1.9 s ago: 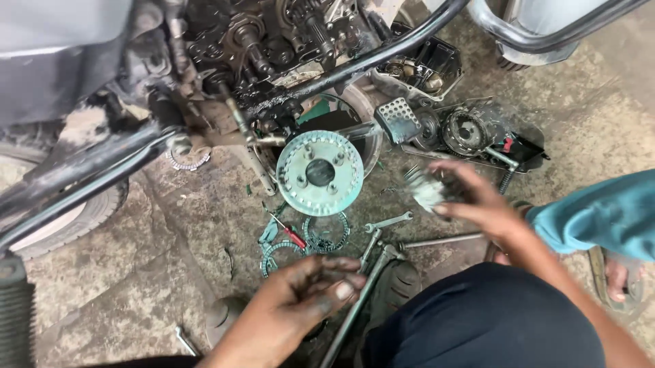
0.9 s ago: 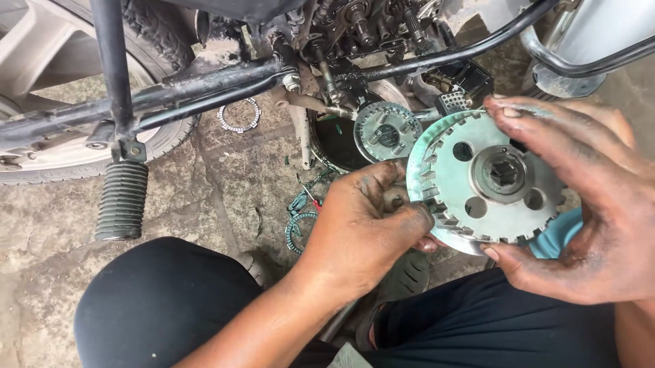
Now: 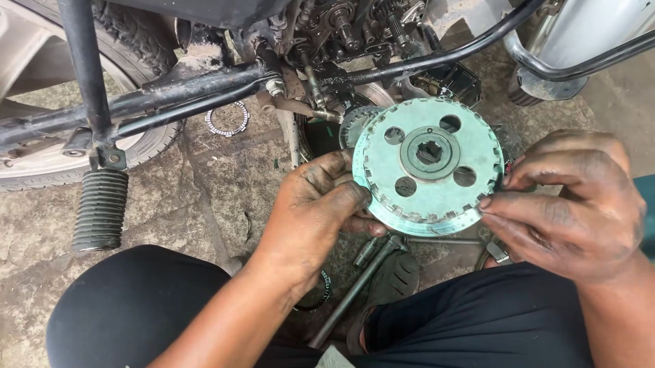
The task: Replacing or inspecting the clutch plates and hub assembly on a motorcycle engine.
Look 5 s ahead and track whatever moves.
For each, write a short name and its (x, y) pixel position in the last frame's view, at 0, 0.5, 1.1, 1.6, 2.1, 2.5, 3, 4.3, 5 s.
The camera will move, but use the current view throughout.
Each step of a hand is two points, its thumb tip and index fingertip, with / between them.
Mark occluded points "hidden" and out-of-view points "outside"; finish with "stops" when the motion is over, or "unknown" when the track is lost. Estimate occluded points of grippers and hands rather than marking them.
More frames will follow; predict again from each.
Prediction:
splined metal clutch hub: (428, 167) (424, 168) (429, 173) (446, 223) (447, 219) (440, 206) (442, 209) (432, 187) (419, 185)
left hand: (363, 186)/(379, 166) (358, 170)/(372, 170) (374, 206)/(385, 167) (387, 234)/(416, 198) (384, 223)/(404, 192) (388, 192)/(403, 166) (381, 200)/(398, 163) (402, 227)/(400, 174) (388, 219)/(389, 177)
right hand: (468, 207)/(486, 199) (470, 205)/(486, 195) (505, 164)/(498, 129) (491, 172)/(489, 152) (510, 166)/(494, 151) (488, 170)/(474, 144) (491, 163)/(473, 143) (484, 151)/(472, 133) (476, 154)/(464, 138)

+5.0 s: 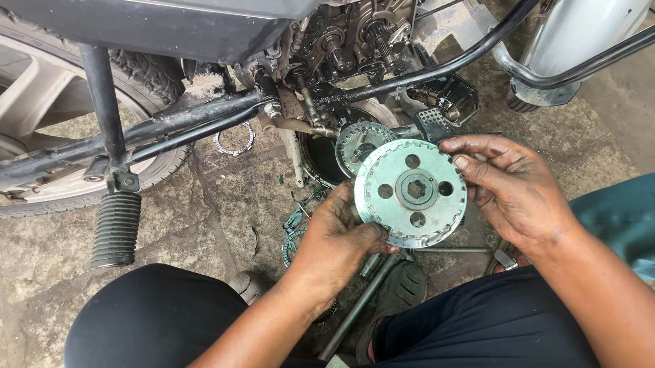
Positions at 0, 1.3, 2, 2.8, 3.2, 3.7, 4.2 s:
splined metal clutch hub: (411, 194) (457, 199) (458, 217) (454, 219) (455, 212) (449, 203) (407, 213)
left hand: (383, 229)/(383, 188) (440, 279)/(376, 147) (441, 303)/(409, 161) (436, 299)/(418, 170) (430, 289)/(414, 183) (437, 296)/(416, 194) (415, 249)/(380, 169)
right hand: (463, 162)/(452, 148) (526, 172)/(440, 156) (524, 179)/(440, 168) (516, 185)/(435, 173) (519, 180)/(436, 171) (511, 179)/(434, 167) (423, 251)/(409, 165)

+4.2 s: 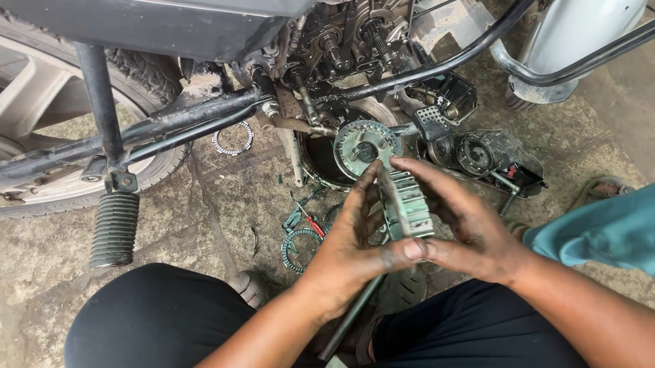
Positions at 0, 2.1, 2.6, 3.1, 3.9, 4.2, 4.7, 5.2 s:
splined metal clutch hub: (405, 212) (395, 219) (400, 205) (435, 220) stops
clutch pressure plate with four posts: (366, 150) (366, 150) (366, 150) (366, 150) (386, 178) (390, 166) (424, 159) (419, 162)
right hand: (423, 250)/(408, 163) (391, 238)/(406, 208) (402, 226)/(403, 201) (458, 199)/(461, 177) (406, 167)/(407, 150) (401, 166)/(403, 145) (427, 160)/(433, 133) (427, 159)/(433, 133)

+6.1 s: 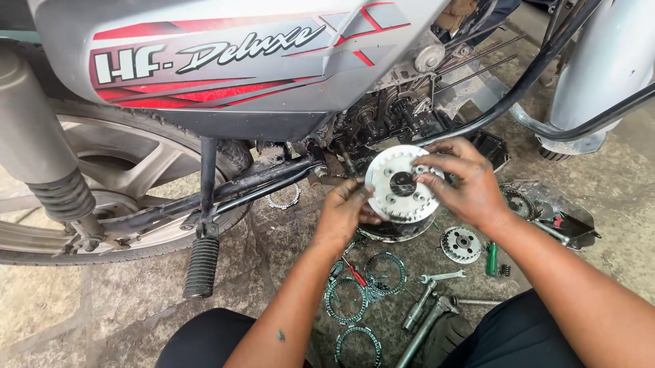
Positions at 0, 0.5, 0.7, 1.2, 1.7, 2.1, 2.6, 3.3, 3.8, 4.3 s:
clutch pressure plate with four posts: (403, 184) (399, 197) (397, 201) (390, 217) (386, 215) (382, 185) (378, 186) (404, 174) (404, 185) (419, 168)
left hand: (367, 181)/(376, 191) (368, 176)/(371, 196) (374, 179)/(371, 198) (385, 185)/(381, 192) (382, 178)/(380, 186) (348, 166)/(357, 171) (358, 171)/(368, 169) (417, 229)/(423, 174) (425, 242)/(376, 142) (422, 235)/(369, 139)
right hand: (418, 181)/(416, 162) (414, 196)/(409, 178) (412, 202)/(406, 183) (413, 193)/(405, 181) (411, 190)/(403, 181) (411, 183)/(399, 173) (413, 178)/(400, 171) (462, 152)/(401, 154) (457, 155)/(402, 156) (475, 137)/(413, 134)

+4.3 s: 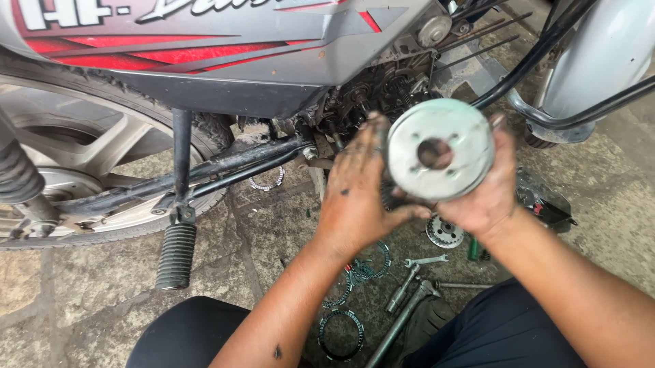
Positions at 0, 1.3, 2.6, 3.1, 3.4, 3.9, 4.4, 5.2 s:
clutch pressure plate with four posts: (439, 149) (442, 157) (414, 169) (425, 148) (425, 148) (428, 152) (431, 171) (386, 177)
left hand: (430, 223)/(380, 115) (399, 224)/(375, 171) (398, 169)/(396, 161) (379, 153)/(387, 135) (382, 153)/(391, 133) (386, 153)/(397, 134) (380, 165)/(396, 155) (369, 142)/(377, 137)
right hand: (501, 117)/(425, 113) (426, 190)/(450, 127) (406, 223)/(408, 141) (482, 153)/(471, 127) (487, 154)/(476, 127) (485, 155)/(477, 131) (481, 155)/(474, 133) (445, 166)/(432, 141)

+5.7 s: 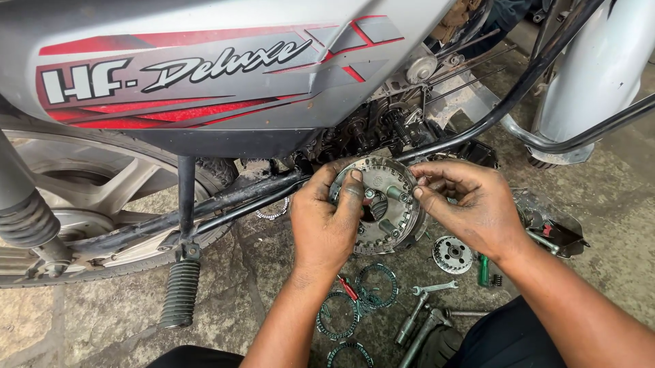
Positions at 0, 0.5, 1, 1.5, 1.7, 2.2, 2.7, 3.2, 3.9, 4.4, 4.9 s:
splined metal clutch hub: (452, 255) (452, 255) (452, 255) (452, 255) (452, 255) (452, 255) (452, 255) (452, 255) (452, 255) (449, 223) (469, 207)
clutch pressure plate with four posts: (375, 204) (376, 204) (437, 174) (443, 185) (443, 186) (438, 185) (439, 185) (441, 185) (444, 179) stops
left hand: (356, 173)/(361, 164) (358, 172)/(362, 166) (375, 188)/(374, 167) (372, 182)/(375, 172) (370, 183)/(375, 174) (371, 183)/(375, 174) (371, 182)/(375, 174) (370, 182)/(375, 173) (369, 187)/(372, 178) (368, 198)/(371, 194) (380, 196)/(384, 192)
right hand: (419, 194)/(412, 171) (418, 193)/(411, 171) (459, 163)/(454, 147) (460, 178)/(463, 171) (459, 178)/(463, 170) (454, 176)/(459, 168) (456, 176)/(459, 169) (457, 175)/(460, 169) (482, 155)/(486, 155) (444, 255)/(450, 224) (457, 245)/(466, 209)

